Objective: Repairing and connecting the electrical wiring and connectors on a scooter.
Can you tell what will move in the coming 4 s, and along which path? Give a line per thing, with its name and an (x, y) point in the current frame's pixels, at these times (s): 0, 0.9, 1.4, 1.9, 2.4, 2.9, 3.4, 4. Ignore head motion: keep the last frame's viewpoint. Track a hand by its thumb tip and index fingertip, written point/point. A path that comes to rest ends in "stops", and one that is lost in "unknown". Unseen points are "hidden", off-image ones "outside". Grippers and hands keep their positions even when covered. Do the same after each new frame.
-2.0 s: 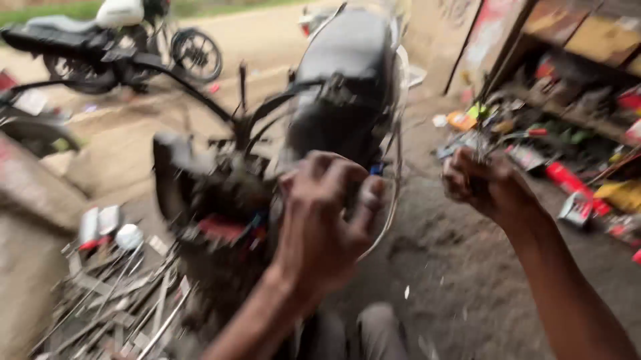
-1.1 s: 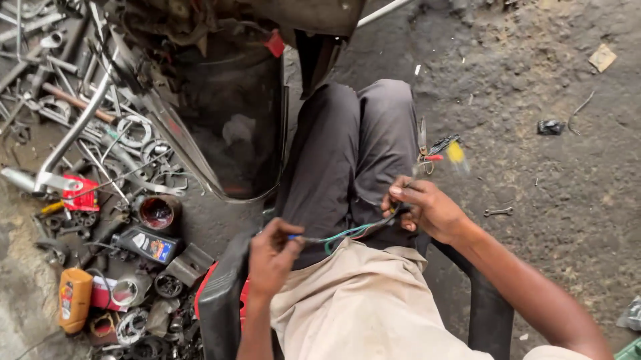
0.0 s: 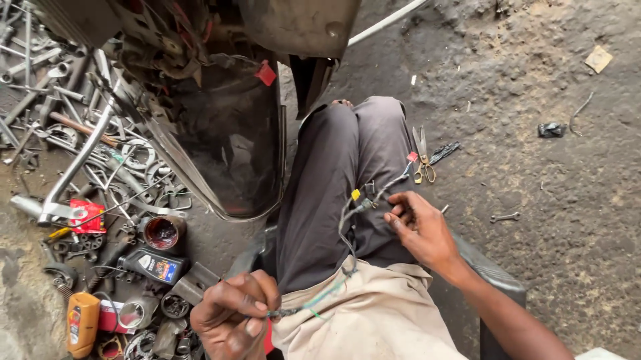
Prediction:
loose wiring harness with small coloured plugs: (349, 260) (371, 223) (410, 167) (386, 199) (378, 195) (374, 194) (318, 168) (245, 98)
left hand: (256, 320)/(256, 308) (204, 164)/(198, 169) (249, 144)/(249, 146) (337, 171)/(359, 155) (365, 191)/(373, 187) (335, 195)/(348, 190) (258, 185)/(274, 189) (229, 78)/(245, 69)
right hand: (388, 217)/(393, 201) (394, 246)/(382, 248) (427, 206)/(413, 210) (396, 228)/(385, 226) (398, 206)/(397, 171) (400, 172)/(396, 159) (327, 144)/(325, 133) (257, 121)/(255, 101)

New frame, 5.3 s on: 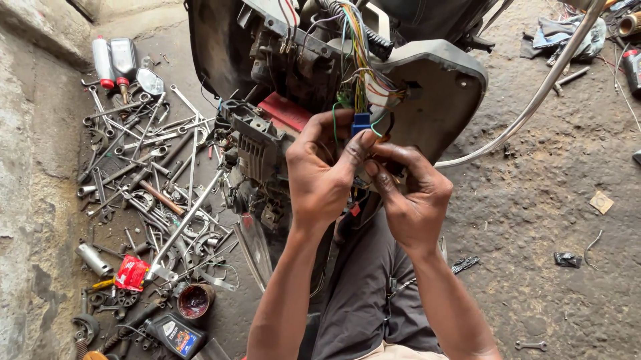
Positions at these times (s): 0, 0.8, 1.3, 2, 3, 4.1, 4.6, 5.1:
loose wiring harness with small coloured plugs: (353, 195) (348, 178) (354, 183) (360, 186) (359, 192) (359, 195) stops
large blue and red connector with multicoloured wires: (362, 126) (360, 120) (365, 126) (368, 132) (367, 136) (367, 138) stops
left hand: (369, 134)/(358, 117) (355, 130)/(356, 112) (360, 134)/(364, 114) (360, 143)/(362, 120) (358, 143)/(363, 123) stops
right hand: (372, 165)/(378, 147) (382, 171)/(394, 157) (377, 182)/(395, 166) (379, 189)/(397, 175) (381, 190)/(400, 177) (399, 198)/(391, 171) (375, 178)/(386, 161) (379, 178)/(386, 160)

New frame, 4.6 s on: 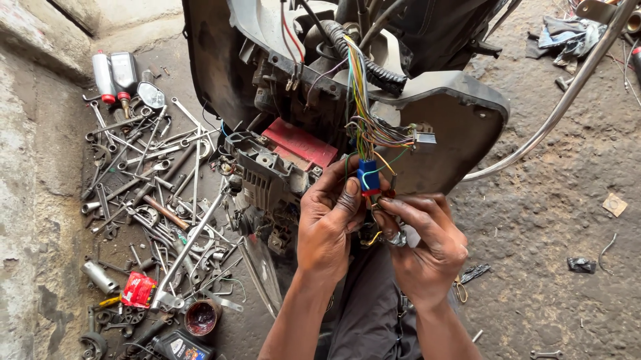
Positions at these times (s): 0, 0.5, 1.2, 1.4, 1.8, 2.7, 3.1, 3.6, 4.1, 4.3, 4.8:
loose wiring harness with small coloured plugs: (361, 232) (365, 232) (369, 232) (368, 231) (366, 228) (378, 248) (375, 247) (376, 239) (380, 235) (387, 241) (383, 246)
large blue and red connector with multicoloured wires: (369, 177) (369, 178) (370, 177) (370, 178) (384, 168) (383, 191) (385, 183) (387, 179) (388, 166) (395, 166) (386, 173)
left hand: (356, 180)/(363, 157) (356, 182)/(364, 159) (357, 181)/(363, 157) (356, 180)/(362, 158) (347, 197)/(348, 172) (400, 202)/(403, 174) (402, 200)/(398, 173) (404, 197)/(405, 180) (404, 190)/(409, 161) (408, 191)/(409, 140) (390, 198)/(379, 145)
right hand: (377, 213)/(387, 198) (381, 214)/(388, 195) (389, 202)/(389, 192) (393, 201)/(393, 194) (407, 194)/(413, 185) (412, 194)/(419, 186) (414, 191)/(419, 186) (416, 185)/(423, 179) (480, 243)/(482, 235) (456, 278)/(460, 273) (473, 245)/(490, 238)

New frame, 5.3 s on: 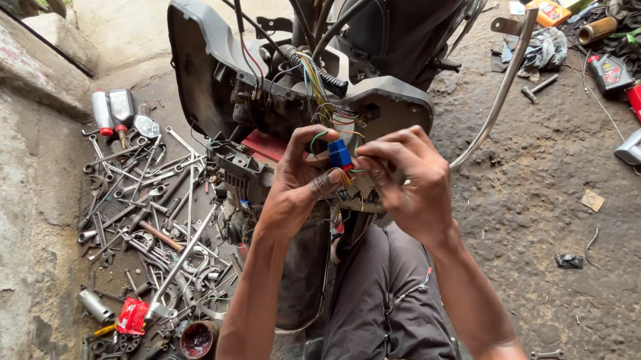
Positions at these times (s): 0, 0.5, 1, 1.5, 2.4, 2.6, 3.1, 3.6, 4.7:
loose wiring harness with small coloured plugs: (338, 218) (336, 215) (335, 217) (334, 214) (327, 210) (327, 208) (332, 203) (336, 200) (322, 177)
large blue and red connector with multicoloured wires: (340, 155) (343, 151) (344, 151) (352, 150) (354, 154) (356, 153) (356, 156) (351, 155) (350, 154)
left hand: (339, 175)/(328, 131) (341, 170)/(331, 127) (345, 171)/(334, 129) (330, 188)/(326, 134) (293, 195)/(316, 145) (295, 193)/(317, 144) (335, 180)/(324, 135) (343, 167)/(330, 135) (352, 165)/(323, 138)
right hand: (359, 161)/(360, 150) (375, 171)/(364, 155) (369, 167)/(365, 156) (375, 159)/(376, 154) (379, 167)/(393, 146) (379, 167)/(399, 145) (377, 175)/(403, 153) (375, 179)/(406, 159) (370, 170)/(397, 146)

